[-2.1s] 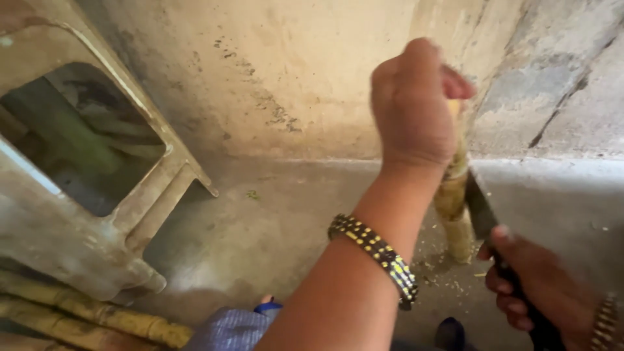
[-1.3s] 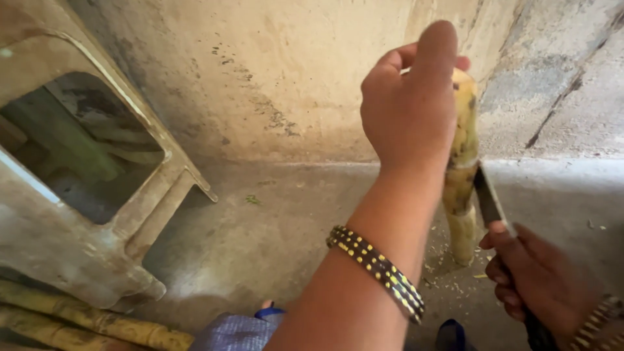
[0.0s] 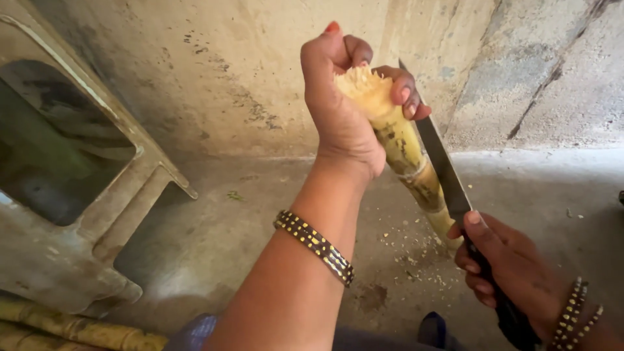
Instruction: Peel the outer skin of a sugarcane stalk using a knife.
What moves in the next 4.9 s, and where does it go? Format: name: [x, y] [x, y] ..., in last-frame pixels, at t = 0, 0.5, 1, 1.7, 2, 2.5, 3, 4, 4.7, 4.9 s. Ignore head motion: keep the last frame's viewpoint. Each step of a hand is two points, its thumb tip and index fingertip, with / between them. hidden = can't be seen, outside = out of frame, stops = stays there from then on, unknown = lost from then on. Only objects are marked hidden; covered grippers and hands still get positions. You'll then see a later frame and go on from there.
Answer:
short yellow sugarcane stalk: [411, 168] [430, 173] [418, 178] [420, 182] [427, 185] [426, 181] [420, 199] [436, 193] [433, 188] [432, 184]
black-handled knife: [460, 210] [468, 206] [461, 210] [461, 214] [474, 244] [472, 243] [466, 232] [475, 245] [486, 213] [481, 218]
left hand: [330, 24]/[361, 64] [398, 60]/[408, 93] [363, 63]/[381, 88] [362, 64]/[378, 90] [372, 65]/[384, 93] [390, 57]/[401, 84] [353, 65]/[379, 109] [442, 49]/[435, 99] [420, 42]/[419, 95] [418, 43]/[420, 95]
right hand: [469, 215]/[457, 239] [481, 210]/[460, 244] [480, 214]/[458, 250] [483, 225]/[464, 255] [482, 249]/[481, 283] [478, 244]/[477, 274] [476, 237]/[470, 270] [479, 243]/[485, 276] [504, 217]/[489, 255] [501, 221]/[485, 257]

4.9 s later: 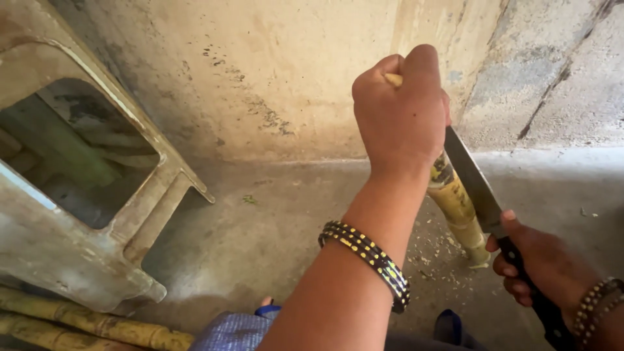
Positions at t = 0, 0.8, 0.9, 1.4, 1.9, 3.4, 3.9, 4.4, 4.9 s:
short yellow sugarcane stalk: [444, 180] [418, 188] [418, 188] [431, 186] [401, 188] [433, 174] [446, 177] [440, 179] [440, 181]
black-handled knife: [490, 216] [489, 225] [484, 226] [487, 232] [480, 244] [479, 233] [480, 253] [488, 259] [493, 254]
left hand: [428, 52]/[431, 99] [402, 67]/[403, 110] [400, 71]/[400, 112] [405, 66]/[406, 111] [353, 99]/[362, 126] [417, 36]/[428, 92] [447, 64]/[451, 111] [440, 69]/[447, 121] [439, 79]/[438, 129]
right hand: [510, 218]/[495, 255] [506, 223]/[496, 257] [501, 225]/[493, 258] [494, 234]/[498, 270] [488, 245]/[496, 281] [486, 233]/[482, 266] [483, 250]/[486, 284] [498, 253]/[518, 286] [502, 256]/[526, 290]

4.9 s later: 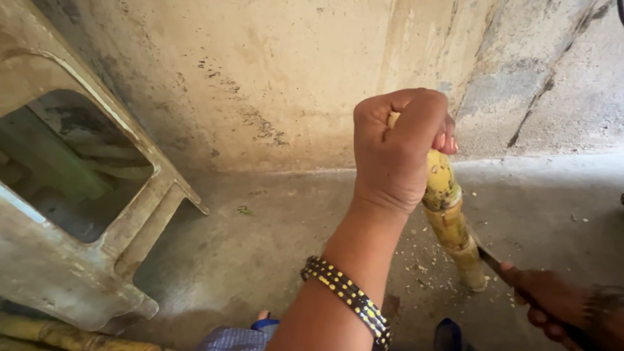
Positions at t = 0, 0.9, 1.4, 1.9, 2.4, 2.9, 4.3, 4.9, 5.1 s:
short yellow sugarcane stalk: [443, 200] [436, 203] [428, 201] [431, 194] [436, 197] [446, 214] [430, 195] [424, 197] [408, 198]
black-handled knife: [495, 265] [486, 269] [493, 266] [493, 262] [490, 260] [477, 243] [484, 268] [478, 267] [472, 262]
left hand: [439, 100]/[440, 149] [403, 106]/[410, 142] [395, 100]/[406, 136] [396, 97]/[399, 134] [410, 91]/[407, 133] [428, 71]/[420, 120] [411, 99]/[396, 135] [398, 104]/[390, 136] [369, 103]/[360, 131]
right hand: [504, 268]/[530, 302] [489, 267]/[507, 301] [498, 262]/[510, 293] [499, 264]/[521, 297] [492, 264]/[516, 296] [481, 245]/[485, 280] [492, 270]/[503, 304] [484, 270]/[493, 301] [480, 267]/[492, 302]

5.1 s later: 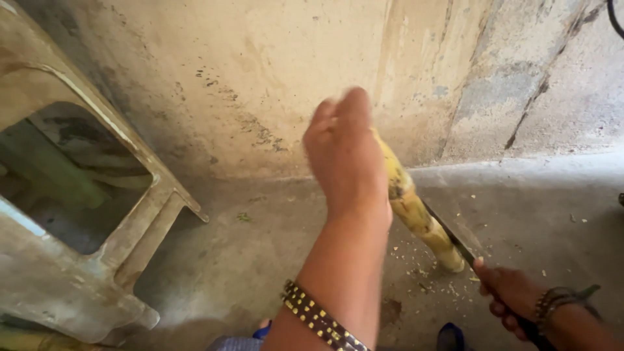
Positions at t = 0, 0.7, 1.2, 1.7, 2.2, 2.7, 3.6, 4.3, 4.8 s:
short yellow sugarcane stalk: [403, 195] [430, 200] [420, 198] [446, 195] [410, 200] [441, 207] [444, 197] [446, 204] [447, 188]
black-handled knife: [469, 257] [476, 240] [485, 237] [494, 231] [470, 230] [488, 246] [485, 242] [481, 248] [489, 240]
left hand: [363, 101]/[354, 129] [376, 99]/[391, 129] [363, 96]/[379, 118] [418, 70]/[428, 107] [366, 97]/[373, 132] [437, 96]/[438, 139] [441, 78]/[444, 123] [443, 91]/[436, 129] [427, 64]/[441, 112]
right hand: [477, 263]/[488, 297] [482, 246]/[490, 277] [499, 240]/[501, 272] [503, 242]/[511, 276] [480, 237]/[496, 267] [495, 253]/[513, 286] [487, 243]/[503, 272] [488, 249]/[501, 279] [493, 241]/[502, 274]

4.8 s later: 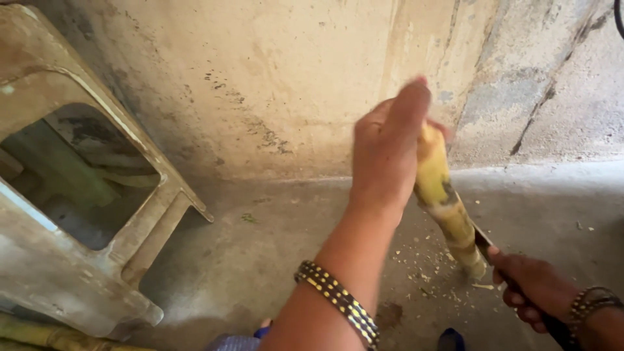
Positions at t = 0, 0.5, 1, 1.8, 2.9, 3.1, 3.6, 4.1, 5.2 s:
short yellow sugarcane stalk: [441, 198] [428, 212] [441, 205] [430, 213] [445, 224] [440, 212] [439, 183] [460, 198] [455, 219]
black-handled knife: [488, 252] [478, 263] [483, 268] [479, 249] [481, 242] [481, 238] [486, 259] [489, 235] [487, 267]
left hand: [420, 83]/[435, 126] [397, 90]/[415, 141] [440, 92]/[451, 150] [379, 69]/[421, 124] [412, 87]/[407, 117] [424, 78]/[404, 113] [463, 102]/[436, 110] [461, 100]/[454, 116] [457, 97]/[437, 120]
right hand: [493, 252]/[502, 286] [483, 262]/[494, 295] [485, 268]/[504, 298] [486, 246]/[486, 285] [488, 246]/[490, 280] [495, 239]/[489, 274] [493, 255]/[496, 292] [502, 237]/[502, 269] [494, 268]/[505, 299]

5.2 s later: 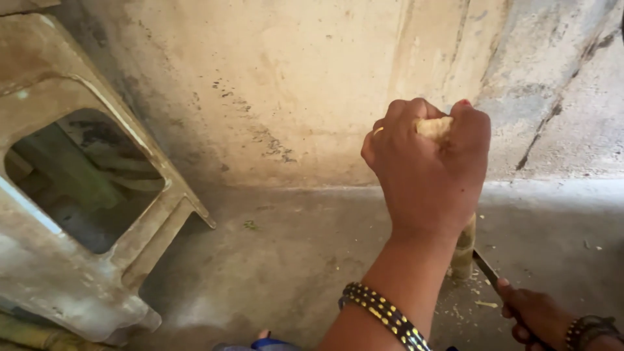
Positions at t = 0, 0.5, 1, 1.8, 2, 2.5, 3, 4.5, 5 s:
short yellow sugarcane stalk: [465, 234] [439, 129] [407, 134] [440, 136] [443, 133] [390, 191] [377, 200] [382, 214] [384, 223]
black-handled knife: [493, 280] [495, 272] [484, 261] [493, 263] [491, 260] [478, 263] [449, 249] [482, 271] [481, 275]
left hand: [470, 110]/[448, 132] [467, 107]/[449, 137] [436, 98]/[446, 114] [470, 131]/[453, 132] [476, 132]/[453, 127] [376, 158]/[367, 131] [353, 184]/[357, 165] [382, 212]/[375, 185] [375, 203]/[369, 197]
right hand: [501, 282]/[512, 314] [504, 270]/[504, 304] [496, 265]/[485, 289] [508, 258]/[491, 286] [504, 261]/[490, 285] [488, 267]/[479, 295] [462, 254]/[453, 284] [489, 276]/[491, 307] [489, 278]/[495, 310]

